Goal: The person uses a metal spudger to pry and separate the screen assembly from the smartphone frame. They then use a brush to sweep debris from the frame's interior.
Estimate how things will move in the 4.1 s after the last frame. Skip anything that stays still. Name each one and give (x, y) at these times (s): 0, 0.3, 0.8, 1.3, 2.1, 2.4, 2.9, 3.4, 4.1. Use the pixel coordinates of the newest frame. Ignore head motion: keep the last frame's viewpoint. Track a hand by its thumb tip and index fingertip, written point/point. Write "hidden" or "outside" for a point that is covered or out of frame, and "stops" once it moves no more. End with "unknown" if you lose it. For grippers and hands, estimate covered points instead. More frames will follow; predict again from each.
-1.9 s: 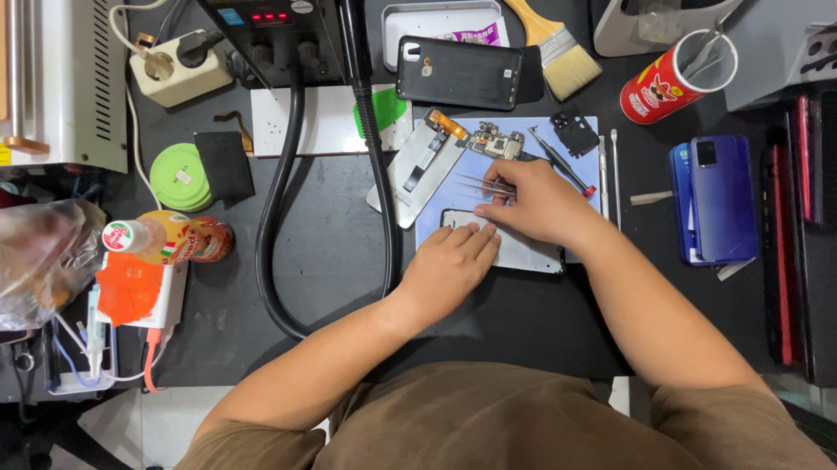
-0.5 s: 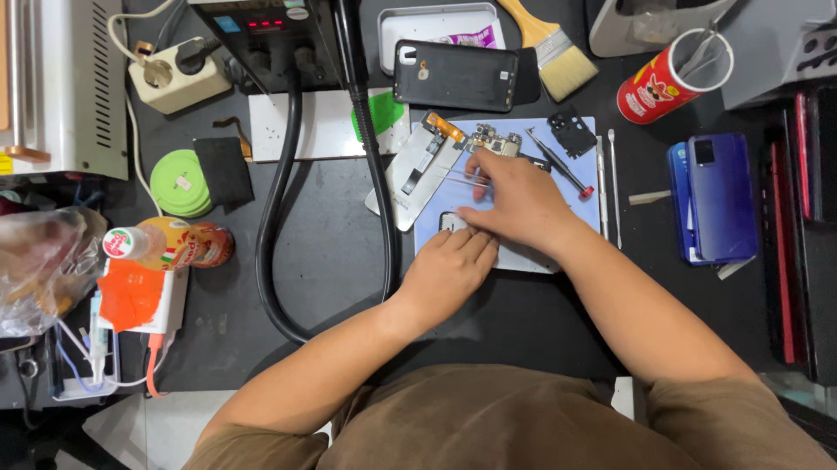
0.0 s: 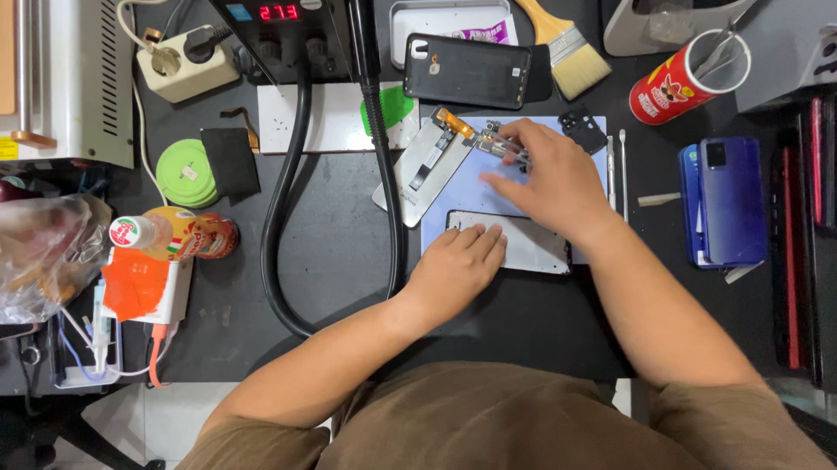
smartphone frame with grey metal plate: (510, 243) (511, 244) (511, 247) (514, 239) (479, 167) (472, 164) (472, 168) (479, 174) (478, 167)
metal tweezers: (511, 149) (512, 151) (563, 159) (623, 170) (654, 240) stops
yellow paintbrush with red-tipped handle: (551, 31) (551, 31) (551, 31) (551, 31) (551, 31) (551, 31) (551, 31) (553, 20) outside
left hand: (485, 262)/(498, 237) (483, 264)/(498, 238) (483, 265)/(498, 237) (484, 255)/(502, 230) (445, 138)/(526, 144) (430, 136)/(505, 140) (432, 135)/(509, 144) (437, 140)/(518, 148) (436, 128)/(512, 138)
right hand: (480, 187)/(494, 143) (481, 198)/(499, 150) (471, 212)/(486, 166) (614, 177)/(620, 158) (608, 192)/(644, 152) (487, 249)/(501, 156) (552, 185)/(562, 176) (558, 21)/outside (641, 19)/outside

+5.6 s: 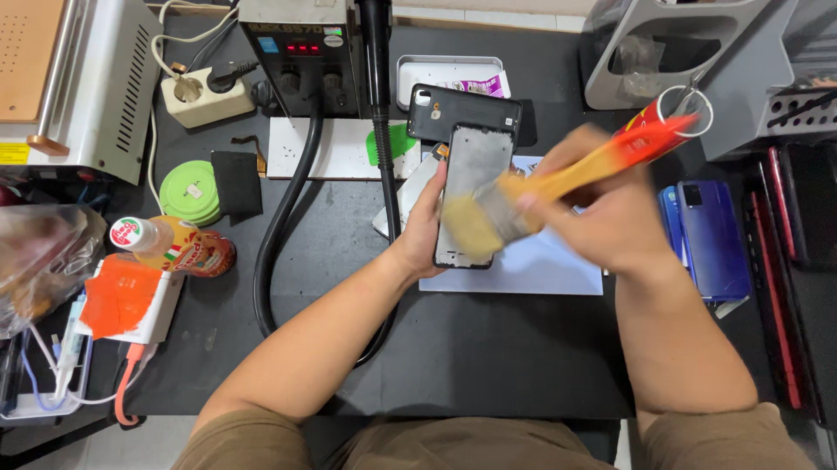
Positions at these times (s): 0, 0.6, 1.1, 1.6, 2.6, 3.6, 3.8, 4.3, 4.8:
smartphone frame with grey metal plate: (473, 193) (471, 193) (469, 192) (467, 191) (468, 196) (482, 201) stops
yellow paintbrush with red-tipped handle: (560, 183) (522, 242) (555, 211) (556, 198) (583, 225) (571, 242) (591, 174) (597, 177) (621, 168)
left hand: (440, 165)/(501, 175) (437, 162)/(502, 174) (430, 159)/(499, 166) (427, 162)/(492, 164) (430, 164)/(494, 163) (447, 175)/(503, 182) (443, 172)/(504, 182) (454, 178)/(508, 187) (455, 178)/(512, 190)
right hand: (529, 189)/(559, 170) (513, 255)/(515, 233) (523, 228)/(530, 209) (531, 217)/(536, 201) (544, 213)/(553, 210) (523, 244)/(540, 243) (559, 158)/(572, 172) (570, 151)/(584, 167) (566, 154)/(581, 161)

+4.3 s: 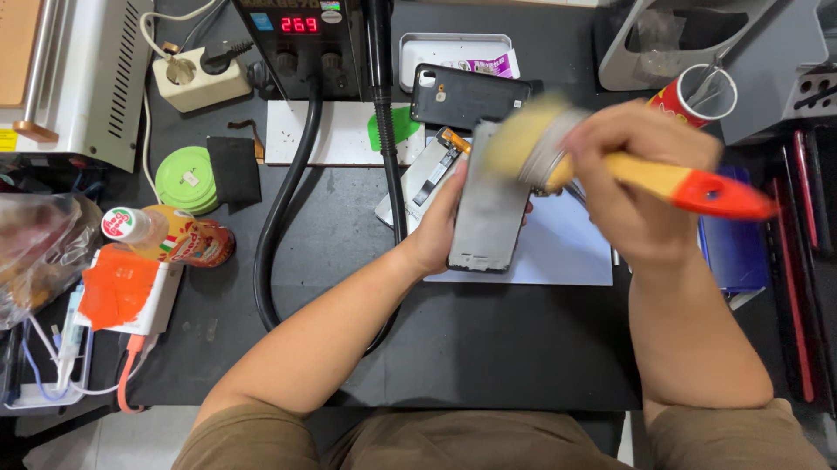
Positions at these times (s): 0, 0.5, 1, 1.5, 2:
smartphone frame with grey metal plate: (492, 196) (489, 191) (490, 197) (478, 189) (473, 182)
yellow paintbrush with red-tipped handle: (621, 167) (648, 159) (673, 183) (550, 241) (558, 256)
left hand: (462, 163)/(519, 173) (462, 163)/(523, 176) (462, 170)/(519, 174) (441, 157)/(508, 166) (434, 154)/(503, 154)
right hand: (589, 136)/(603, 154) (585, 140)/(602, 148) (610, 156)/(614, 164) (515, 249)/(514, 204) (528, 277)/(517, 258)

